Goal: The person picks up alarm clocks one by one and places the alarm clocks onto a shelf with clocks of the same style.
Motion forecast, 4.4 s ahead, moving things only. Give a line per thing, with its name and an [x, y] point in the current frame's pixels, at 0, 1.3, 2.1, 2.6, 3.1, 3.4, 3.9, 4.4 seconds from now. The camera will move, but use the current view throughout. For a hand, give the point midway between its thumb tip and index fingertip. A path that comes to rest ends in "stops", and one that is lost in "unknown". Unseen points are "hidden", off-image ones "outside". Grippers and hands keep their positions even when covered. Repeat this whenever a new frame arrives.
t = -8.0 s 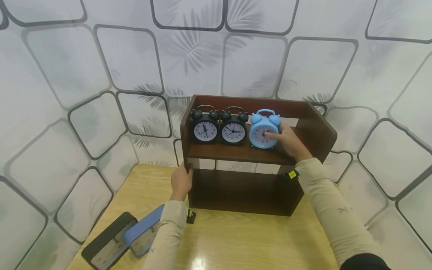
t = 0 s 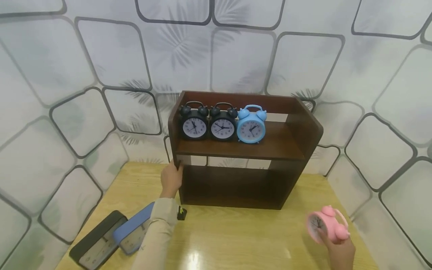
pink twin-bell alarm clock: [327, 226] [290, 142] [283, 138] [284, 136] [283, 131] stops
right hand: [326, 222] [290, 139] [285, 133] [287, 134] [286, 129] [286, 127] [291, 127] [296, 149]

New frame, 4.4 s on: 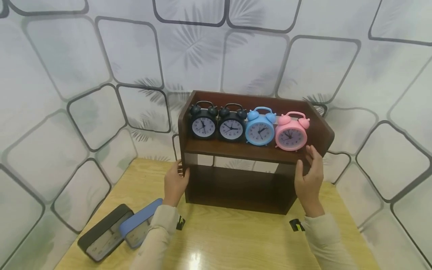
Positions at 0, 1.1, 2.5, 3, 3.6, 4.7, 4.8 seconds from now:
blue rectangular alarm clock: [142, 223] [149, 218] [155, 215] stops
left hand: [186, 164] [162, 202] [161, 203] [154, 208] [153, 208] [146, 219] [146, 221]
right hand: [305, 153] [300, 183] [297, 185] stops

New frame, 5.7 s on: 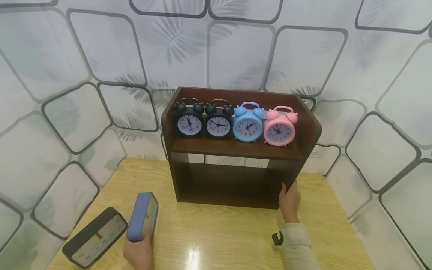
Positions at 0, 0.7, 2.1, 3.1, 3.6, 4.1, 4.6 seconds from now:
blue rectangular alarm clock: [143, 218] [144, 218] [169, 210] [208, 186] [211, 179] stops
left hand: [140, 230] [140, 230] [162, 214] [203, 190] [208, 184] [209, 181] [210, 180]

